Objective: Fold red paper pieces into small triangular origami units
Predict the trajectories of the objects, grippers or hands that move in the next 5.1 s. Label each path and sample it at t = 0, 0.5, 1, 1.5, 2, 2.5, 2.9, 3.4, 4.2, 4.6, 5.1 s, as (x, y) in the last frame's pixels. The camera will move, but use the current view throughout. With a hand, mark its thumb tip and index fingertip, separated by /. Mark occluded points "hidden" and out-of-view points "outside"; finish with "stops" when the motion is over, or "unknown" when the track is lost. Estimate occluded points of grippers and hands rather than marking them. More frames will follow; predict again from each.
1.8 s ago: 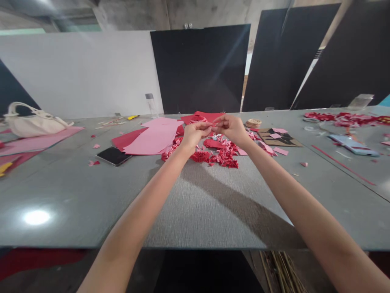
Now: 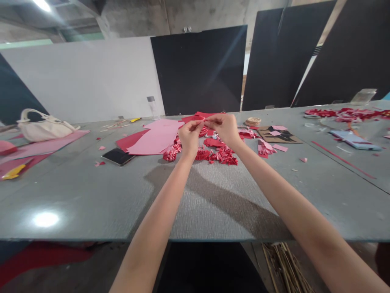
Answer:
small pink folded paper piece: (204, 120) (206, 121) (205, 122) (205, 123) (204, 122) (205, 126) (206, 122) (207, 124) (184, 141) hidden hidden
left hand: (204, 122)/(204, 122) (207, 122)/(208, 124) (203, 124)/(203, 126) (203, 126)/(205, 128) (203, 122)/(203, 127) (204, 125)/(204, 128) (205, 124)/(206, 124) (205, 126)/(206, 127) (183, 142)/(187, 143) (190, 146)/(194, 148) (196, 150)/(196, 144)
right hand: (204, 121)/(205, 124) (214, 124)/(206, 127) (206, 124)/(206, 129) (215, 129)/(208, 129) (210, 126)/(203, 128) (213, 125)/(208, 129) (214, 125)/(207, 126) (217, 127)/(209, 128) (217, 134)/(216, 137) (213, 143)/(210, 142) (218, 139)/(214, 141)

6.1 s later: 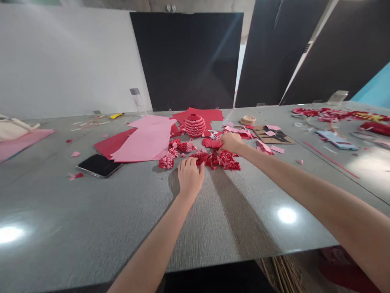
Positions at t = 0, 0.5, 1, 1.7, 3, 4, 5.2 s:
small red paper piece: hidden hidden (227, 138) (215, 133) (208, 127) (209, 123) (212, 127)
left hand: (202, 163)/(198, 161) (204, 155)/(208, 153) (209, 142)/(214, 141) (217, 146)/(211, 127) (209, 128)/(207, 125) (208, 125)/(205, 124) (211, 129)/(211, 124)
right hand: (220, 150)/(223, 147) (233, 137)/(229, 140) (231, 140)/(229, 140) (221, 134)/(224, 133) (211, 128)/(210, 126) (209, 125)/(212, 129) (215, 128)/(211, 124)

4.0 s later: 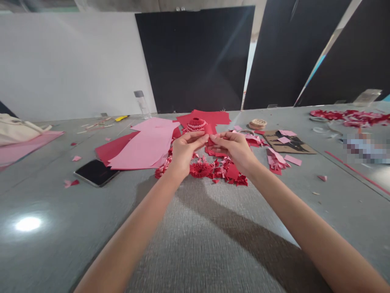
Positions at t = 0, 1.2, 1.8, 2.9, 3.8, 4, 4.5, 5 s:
right hand: (210, 137)/(214, 140) (218, 140)/(212, 135) (215, 138)/(212, 137) (210, 140)/(210, 140) (214, 140)/(208, 138) (205, 147)/(204, 135) (216, 140)/(209, 134) (215, 144)/(208, 140)

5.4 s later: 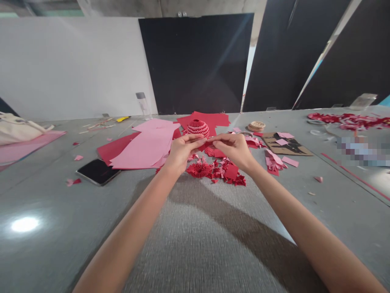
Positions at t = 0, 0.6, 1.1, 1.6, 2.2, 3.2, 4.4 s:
small red paper piece: (210, 141) (210, 139) (202, 137) (199, 136) (204, 138) stops
left hand: (207, 141)/(204, 137) (209, 142)/(207, 139) (202, 138)/(206, 132) (200, 136)/(202, 131) (203, 138)/(201, 135) stops
right hand: (214, 143)/(208, 144) (211, 143)/(216, 136) (206, 147)/(205, 145) (204, 146)/(199, 142) (211, 138)/(205, 139) (206, 135)/(206, 136) (209, 135)/(213, 133)

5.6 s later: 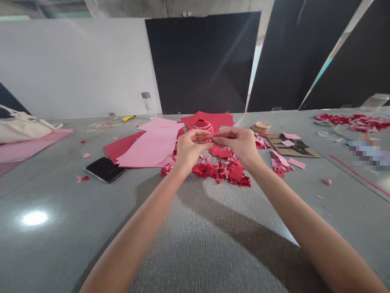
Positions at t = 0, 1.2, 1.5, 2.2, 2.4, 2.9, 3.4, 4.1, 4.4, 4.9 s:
small red paper piece: (212, 140) (211, 136) (211, 137) (212, 140) (212, 141) (211, 140) (212, 139) (211, 136) (210, 139) (209, 132)
left hand: (215, 144)/(211, 136) (210, 137)/(209, 133) (210, 138)/(209, 134) (212, 139)/(210, 135) (213, 140)/(212, 137) (209, 138)/(207, 136) (212, 138)/(210, 133) (213, 138)/(212, 136) (209, 135)/(209, 136) (208, 131)/(205, 129)
right hand: (213, 138)/(216, 136) (213, 138)/(214, 133) (212, 140)/(214, 136) (213, 146)/(211, 146) (213, 148)/(213, 145) (216, 141)/(214, 143) (217, 139)/(216, 142) (216, 137)/(217, 129) (217, 140)/(209, 145) (211, 136)/(213, 133)

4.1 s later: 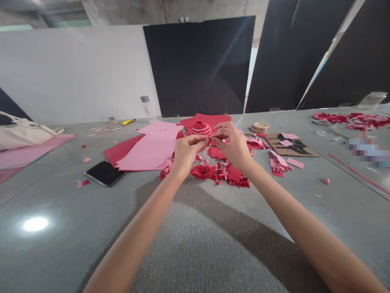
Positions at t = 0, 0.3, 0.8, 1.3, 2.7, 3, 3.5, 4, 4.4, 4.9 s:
small red paper piece: (209, 138) (207, 141) (206, 135) (211, 136) (212, 139) (214, 136) (211, 135) (210, 136) (191, 152) hidden
left hand: (210, 140)/(209, 138) (207, 137)/(207, 138) (206, 133)/(202, 131) (209, 136)/(212, 136) (211, 138)/(213, 140) (214, 137)/(216, 138) (212, 135)/(211, 140) (209, 137)/(208, 146) (190, 151)/(196, 154) (188, 165)/(194, 167)
right hand: (213, 138)/(214, 131) (214, 142)/(207, 147) (208, 138)/(210, 135) (210, 141)/(212, 138) (209, 136)/(217, 138) (213, 133)/(218, 135) (213, 132)/(215, 136) (213, 131)/(211, 138) (219, 139)/(220, 144) (217, 153)/(217, 154)

